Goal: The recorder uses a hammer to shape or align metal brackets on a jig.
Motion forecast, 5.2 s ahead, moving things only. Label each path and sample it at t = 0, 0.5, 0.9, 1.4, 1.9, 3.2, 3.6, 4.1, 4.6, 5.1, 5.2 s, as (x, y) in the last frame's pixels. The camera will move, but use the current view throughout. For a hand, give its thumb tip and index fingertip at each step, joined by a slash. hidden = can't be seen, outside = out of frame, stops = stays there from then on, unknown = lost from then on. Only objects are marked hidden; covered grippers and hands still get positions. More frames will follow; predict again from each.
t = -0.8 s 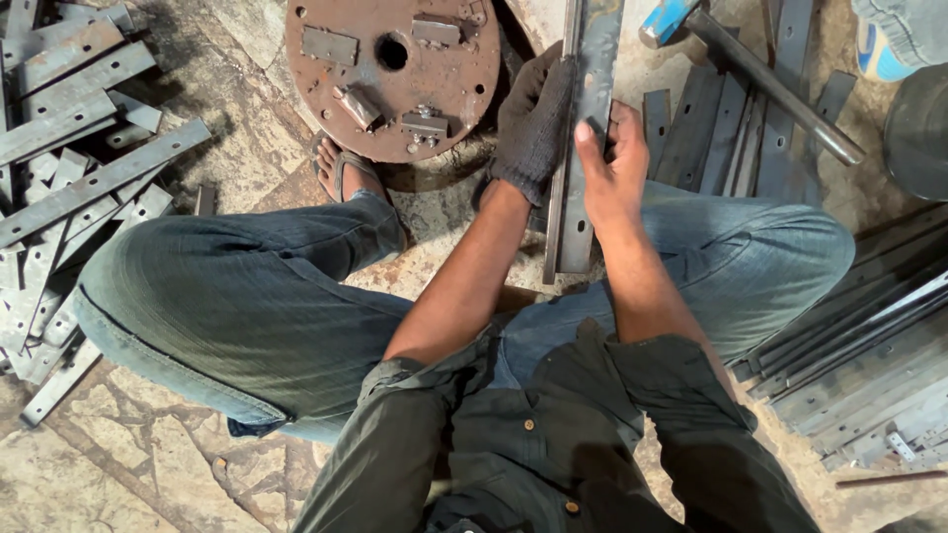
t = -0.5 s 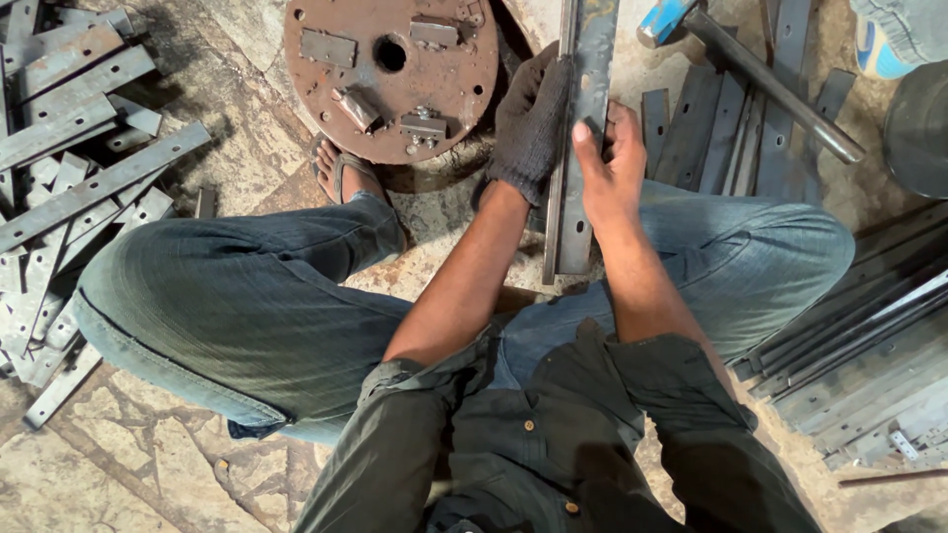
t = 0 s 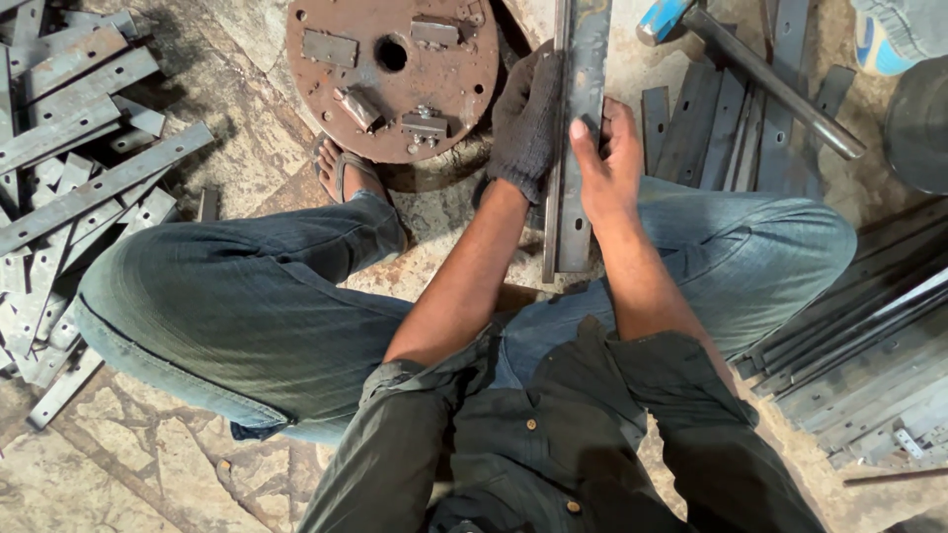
flat metal strip with holes: (587, 89) (588, 95) (580, 109) (576, 108) (571, 79) (579, 48) (591, 36) (571, 45) (571, 55) (566, 65) (565, 65)
long narrow steel bar: (560, 95) (561, 99) (556, 110) (551, 110) (542, 87) (549, 48) (555, 42) (540, 57) (539, 63) (537, 74) (538, 74)
left hand: (550, 63)/(557, 46) (554, 67)/(561, 55) (550, 78)/(556, 64) (540, 76)/(548, 61) (537, 57)/(544, 45) (544, 52)/(550, 48) (548, 48)/(556, 48) (529, 51)/(536, 39) stops
right hand: (576, 123)/(587, 97) (575, 133)/(586, 106) (571, 147)/(583, 118) (567, 143)/(580, 118) (564, 120)/(573, 95) (568, 111)/(583, 88) (576, 109)/(588, 88) (559, 111)/(569, 83) (557, 116)/(567, 92) stops

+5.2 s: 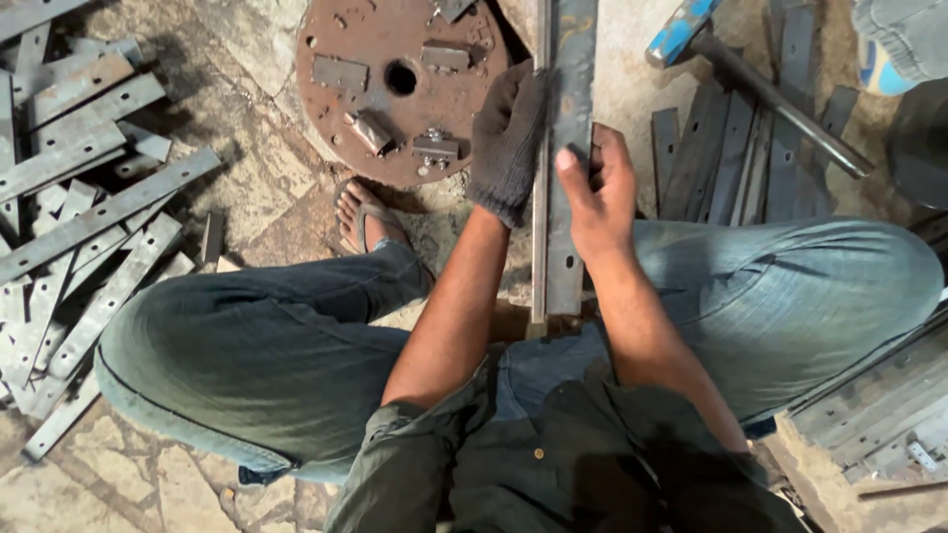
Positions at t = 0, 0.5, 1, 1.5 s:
flat metal strip with holes: (572, 104) (570, 118) (593, 121) (578, 123)
right hand: (562, 154)/(570, 131) (563, 159)/(572, 134) (613, 152)/(583, 146) (566, 155)/(597, 115)

